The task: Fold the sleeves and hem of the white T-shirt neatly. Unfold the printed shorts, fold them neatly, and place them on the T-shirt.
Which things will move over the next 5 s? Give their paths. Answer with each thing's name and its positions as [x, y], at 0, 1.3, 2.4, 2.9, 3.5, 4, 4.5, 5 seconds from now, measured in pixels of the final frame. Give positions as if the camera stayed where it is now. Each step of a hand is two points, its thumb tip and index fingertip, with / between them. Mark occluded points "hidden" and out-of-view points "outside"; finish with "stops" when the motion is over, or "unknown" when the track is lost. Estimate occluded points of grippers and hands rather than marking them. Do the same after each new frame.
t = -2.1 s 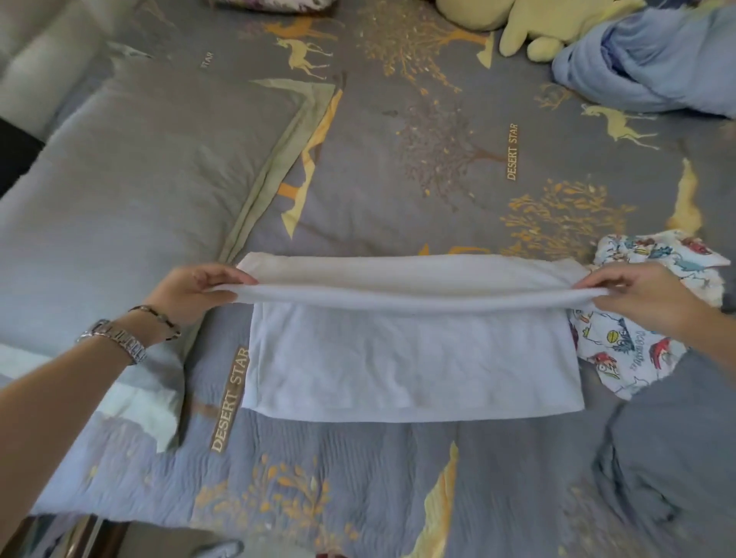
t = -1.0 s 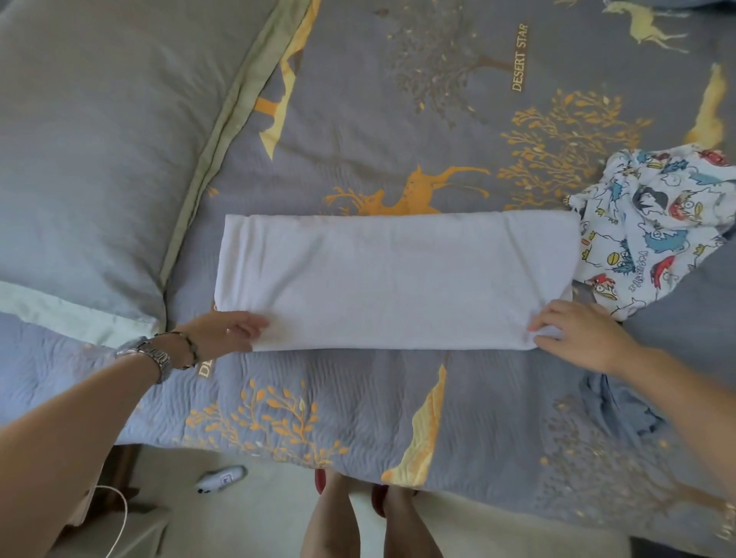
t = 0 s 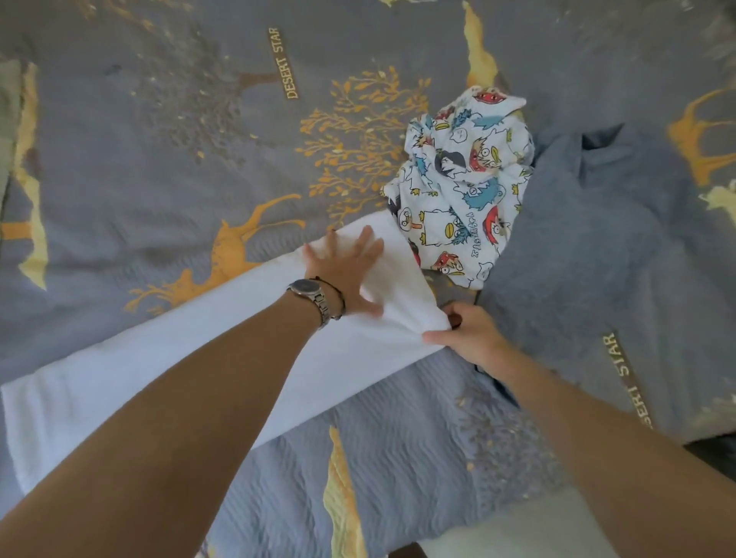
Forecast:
white T-shirt: [236, 316] [209, 381] [156, 399] [152, 411] stops
cartoon-printed shorts: [462, 190] [462, 190] [462, 190] [462, 190] [462, 190] [459, 182] [451, 195] [413, 207]
left hand: [382, 309]/[379, 238] [235, 363]/[210, 327] [20, 500]/[24, 481] [71, 450]/[46, 393] [121, 474]/[97, 371] [243, 253]/[247, 262] [425, 221]/[411, 206] [313, 193]/[309, 177]
right hand: [422, 339]/[436, 326] [274, 274]/[259, 265] [42, 461]/[46, 448] [121, 439]/[136, 352] [209, 436]/[186, 339] [455, 229]/[450, 201] [495, 197]/[483, 181] [498, 134]/[519, 113]

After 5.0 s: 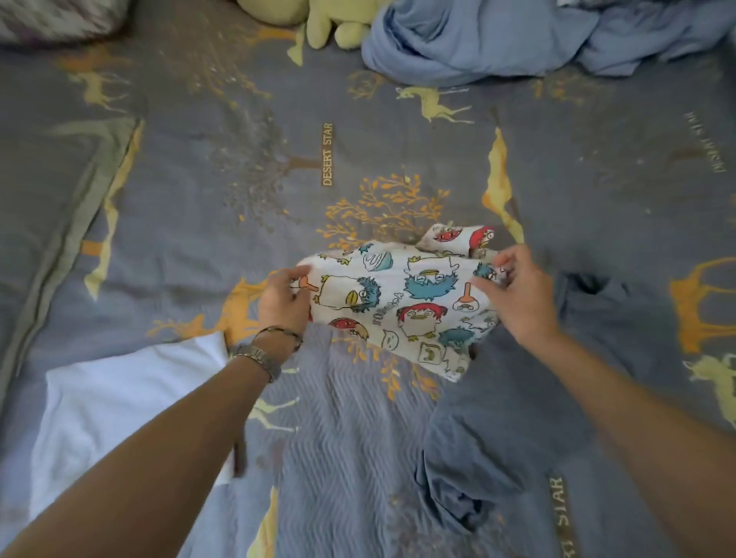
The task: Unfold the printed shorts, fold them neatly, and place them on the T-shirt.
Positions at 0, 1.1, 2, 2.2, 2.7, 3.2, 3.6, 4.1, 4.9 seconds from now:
cartoon-printed shorts: [403, 301] [410, 349] [379, 284] [359, 233] [235, 124] [291, 239] [294, 214] [319, 196] [320, 252]
left hand: [306, 286]/[308, 270] [299, 356]/[289, 335] [203, 268]/[184, 248] [50, 181]/outside unknown
right hand: [470, 276]/[491, 262] [378, 269]/[378, 237] [445, 203]/[461, 191] [547, 93]/[572, 65] unknown

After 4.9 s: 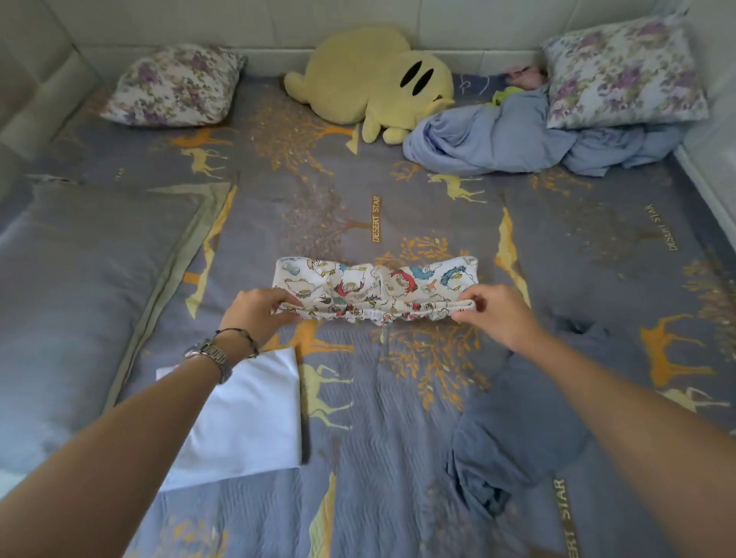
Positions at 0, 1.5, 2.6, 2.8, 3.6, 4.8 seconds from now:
cartoon-printed shorts: [375, 290] [365, 394] [409, 349] [401, 342] [316, 378] [310, 389]
left hand: [297, 318]/[297, 310] [355, 393]/[349, 400] [475, 368]/[483, 344] [470, 346]/[471, 330] [272, 341]/[274, 311] [275, 480]/[257, 471]
right hand: [452, 317]/[458, 312] [443, 477]/[457, 481] [436, 499]/[439, 495] [434, 501]/[434, 486] [277, 492]/[274, 475] [336, 479]/[350, 468]

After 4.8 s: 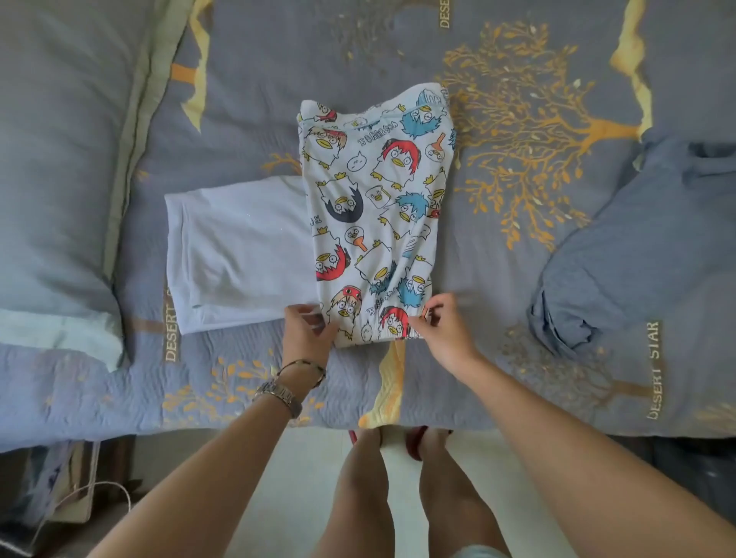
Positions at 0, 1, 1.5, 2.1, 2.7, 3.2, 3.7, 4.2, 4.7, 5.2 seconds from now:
cartoon-printed shorts: [374, 219] [449, 324] [450, 319] [442, 284] [437, 281] [436, 280] [440, 281] [334, 265] [237, 163] [270, 244]
left hand: [339, 319]/[315, 311] [465, 460]/[463, 435] [452, 448]/[455, 421] [390, 272]/[384, 277] [394, 298]/[362, 290] [398, 324]/[390, 331] [366, 313]/[374, 296] [195, 293]/[223, 279] [61, 173]/[93, 148] [180, 281]/[175, 269]
right hand: [409, 319]/[425, 308] [558, 446]/[562, 439] [558, 425]/[542, 406] [476, 238]/[479, 231] [465, 254]/[503, 235] [495, 285]/[499, 271] [515, 272]/[541, 241] [412, 257]/[398, 234] [298, 157]/[279, 125] [331, 270]/[318, 251]

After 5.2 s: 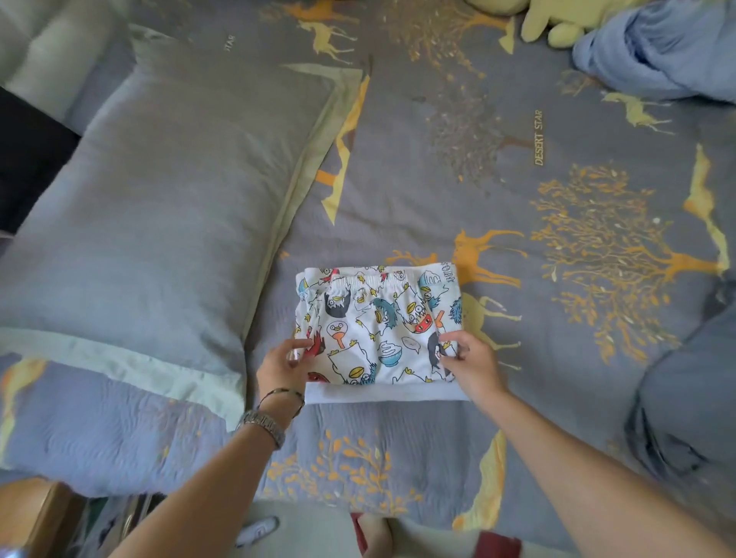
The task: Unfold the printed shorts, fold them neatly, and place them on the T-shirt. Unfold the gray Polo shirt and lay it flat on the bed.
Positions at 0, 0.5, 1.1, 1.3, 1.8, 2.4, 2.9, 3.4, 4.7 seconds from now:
gray polo shirt: [692, 397] [692, 397] [692, 397] [692, 397] [692, 397] [692, 397] outside [731, 372] [699, 342]
left hand: [315, 355]/[318, 345] [309, 347]/[307, 337] [384, 373]/[366, 295] [385, 373]/[367, 292] [419, 320]/[414, 316] [694, 352]/[670, 346] outside outside [656, 330]/[653, 330]
right hand: [448, 363]/[439, 344] [454, 357]/[452, 343] [388, 380]/[396, 292] [390, 384]/[394, 294] [539, 367]/[532, 357] outside outside outside outside

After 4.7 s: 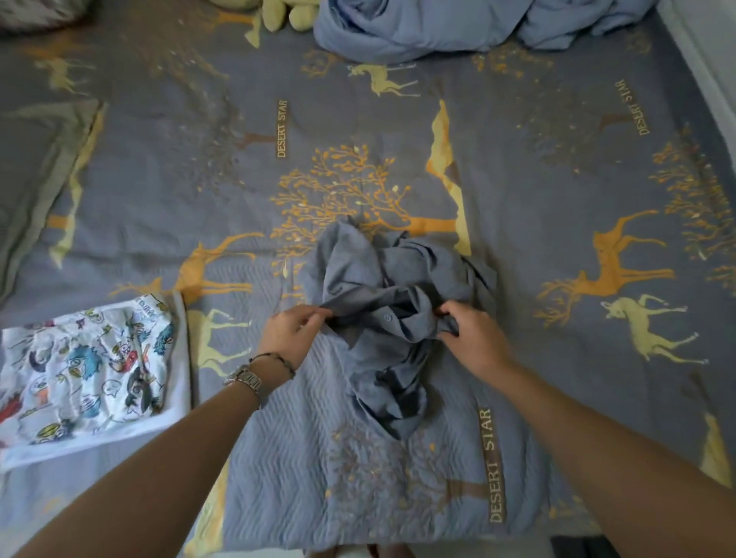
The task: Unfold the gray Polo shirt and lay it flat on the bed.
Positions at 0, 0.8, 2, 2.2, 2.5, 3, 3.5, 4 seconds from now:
gray polo shirt: [393, 311] [393, 313] [381, 309] [378, 298] [370, 249] [373, 103] [235, 133] [140, 145]
left hand: [320, 313]/[330, 313] [323, 305]/[328, 295] [325, 283]/[306, 293] [305, 237]/[295, 243] [229, 108]/[224, 140] unknown
right hand: [438, 330]/[438, 312] [444, 325]/[445, 306] [447, 294]/[454, 292] [464, 246]/[468, 242] [525, 117]/[520, 122] unknown

